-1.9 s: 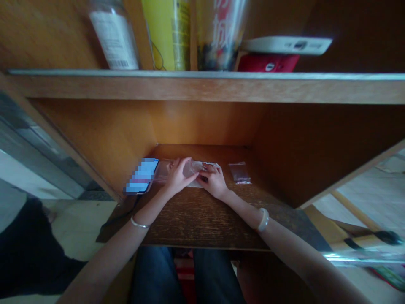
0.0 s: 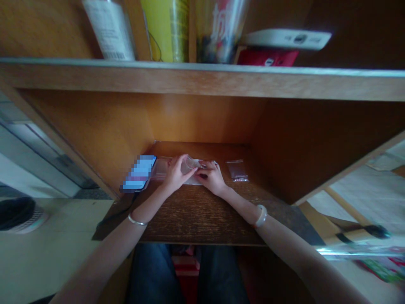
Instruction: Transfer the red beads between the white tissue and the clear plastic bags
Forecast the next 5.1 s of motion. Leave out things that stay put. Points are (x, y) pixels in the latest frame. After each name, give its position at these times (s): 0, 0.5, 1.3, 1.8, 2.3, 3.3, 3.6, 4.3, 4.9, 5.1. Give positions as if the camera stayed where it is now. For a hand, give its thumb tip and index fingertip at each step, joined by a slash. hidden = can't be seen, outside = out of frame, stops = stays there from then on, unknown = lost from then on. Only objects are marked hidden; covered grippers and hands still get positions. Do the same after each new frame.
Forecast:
small clear zip bag: (187, 165) (189, 170) (187, 166) (190, 171) (185, 166) (192, 173) (187, 167) (181, 165) (175, 163) (176, 162)
left hand: (195, 168)/(189, 155) (197, 175)/(195, 162) (195, 169)/(190, 156) (197, 174)/(195, 162) (194, 167)/(189, 158) (200, 177)/(196, 166) (196, 169)/(190, 162) (191, 163)/(187, 159) (184, 158)/(185, 159) (184, 159)/(184, 159)
right hand: (196, 175)/(195, 176) (200, 167)/(198, 166) (198, 173)/(198, 173) (200, 167)/(197, 164) (197, 178)/(196, 173) (199, 170)/(197, 169) (203, 178)/(206, 175) (249, 214)/(251, 221) (241, 209)/(246, 220) (233, 204)/(237, 213)

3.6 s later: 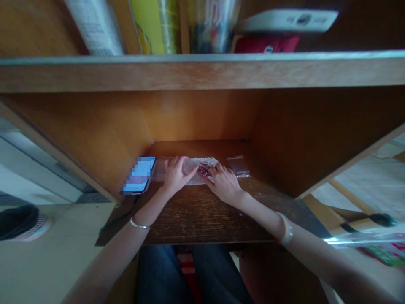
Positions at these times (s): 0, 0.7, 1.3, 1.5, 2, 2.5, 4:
small clear zip bag: (187, 166) (182, 165) (175, 163) (176, 162) (173, 162) (176, 162) (179, 162)
left hand: (197, 167)/(190, 161) (192, 161)/(187, 157) (184, 157)/(185, 158) (184, 158)/(184, 158) (181, 156)/(179, 156) (186, 158)/(183, 158) (190, 160)/(184, 159)
right hand: (204, 176)/(208, 172) (253, 210)/(255, 216) (245, 205)/(251, 216) (236, 200)/(241, 209) (255, 202)/(258, 207) (252, 204)/(257, 207) (199, 175)/(199, 169)

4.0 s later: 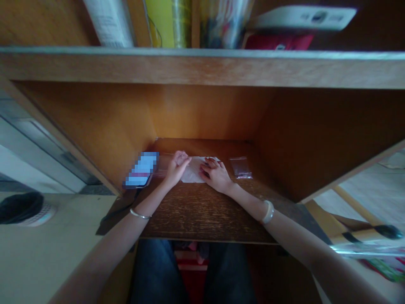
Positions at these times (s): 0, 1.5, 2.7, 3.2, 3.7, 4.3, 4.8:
small clear zip bag: (181, 160) hidden (178, 159) (181, 160) (183, 160) (195, 170) (197, 171)
right hand: (201, 173)/(200, 168) (205, 164)/(202, 158) (205, 169)/(202, 169) (207, 169)/(204, 169) (209, 162)/(206, 162) (201, 169)/(197, 169) (204, 165)/(202, 160)

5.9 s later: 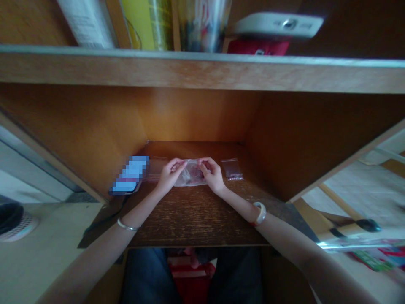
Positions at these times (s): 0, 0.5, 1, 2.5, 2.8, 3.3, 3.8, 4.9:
small clear zip bag: (191, 172) (193, 172) (192, 174) (191, 173) (192, 173) (196, 170) (225, 168) (234, 171)
left hand: (188, 164)/(186, 165) (187, 164)/(186, 166) (189, 166)/(190, 167) (190, 166)/(188, 168) (189, 166)/(186, 167) (193, 170)/(191, 167) (221, 169)/(219, 165) (164, 171)/(163, 172)
right hand: (199, 163)/(199, 164) (201, 163)/(199, 165) (196, 166)/(195, 168) (196, 166)/(195, 168) (197, 165)/(194, 168) (202, 159)/(200, 162) (228, 164)/(232, 155) (191, 180)/(187, 176)

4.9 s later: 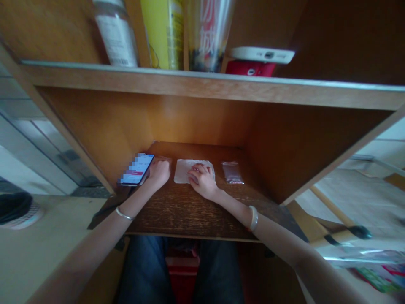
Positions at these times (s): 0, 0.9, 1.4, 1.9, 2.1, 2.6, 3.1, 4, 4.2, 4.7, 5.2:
small clear zip bag: (165, 163) (165, 163) (165, 163) (171, 158) (178, 155) (189, 160) (186, 159) (197, 157) (199, 157) (201, 157) (203, 159)
left hand: (167, 168)/(166, 170) (167, 165)/(169, 160) (171, 165)/(169, 159) (168, 161)/(170, 154) (174, 158)/(176, 152) (187, 167)/(191, 159) (186, 166)/(189, 157) (190, 170)/(194, 166) (191, 170)/(194, 163) (192, 172)/(196, 168) (191, 172)/(195, 169)
right hand: (191, 178)/(188, 174) (197, 171)/(193, 171) (197, 172)/(192, 171) (196, 174)/(191, 172) (193, 175)/(190, 172) (183, 185)/(181, 181) (185, 181)/(183, 182) (199, 170)/(193, 166) (198, 169)/(195, 168) (197, 169)/(196, 169) (195, 172)/(194, 170)

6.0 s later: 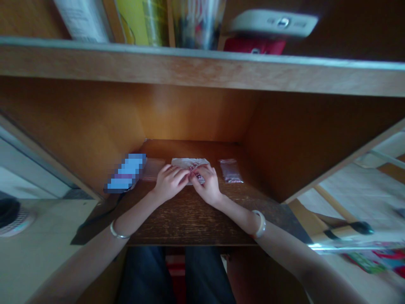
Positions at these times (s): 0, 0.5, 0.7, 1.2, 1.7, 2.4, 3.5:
small clear zip bag: (196, 167) (195, 166) (191, 165) (186, 164) (187, 169) (187, 173) (175, 165)
left hand: (187, 175)/(188, 175) (184, 172)/(183, 175) (182, 171)/(182, 173) (185, 173)/(185, 175) (189, 179)/(191, 178) (190, 179)/(195, 163) (183, 168)/(178, 155)
right hand: (191, 175)/(190, 177) (193, 174)/(194, 176) (196, 172)/(197, 174) (192, 174)/(188, 170) (192, 173)/(188, 166) (194, 173)/(188, 171) (200, 160)/(198, 160)

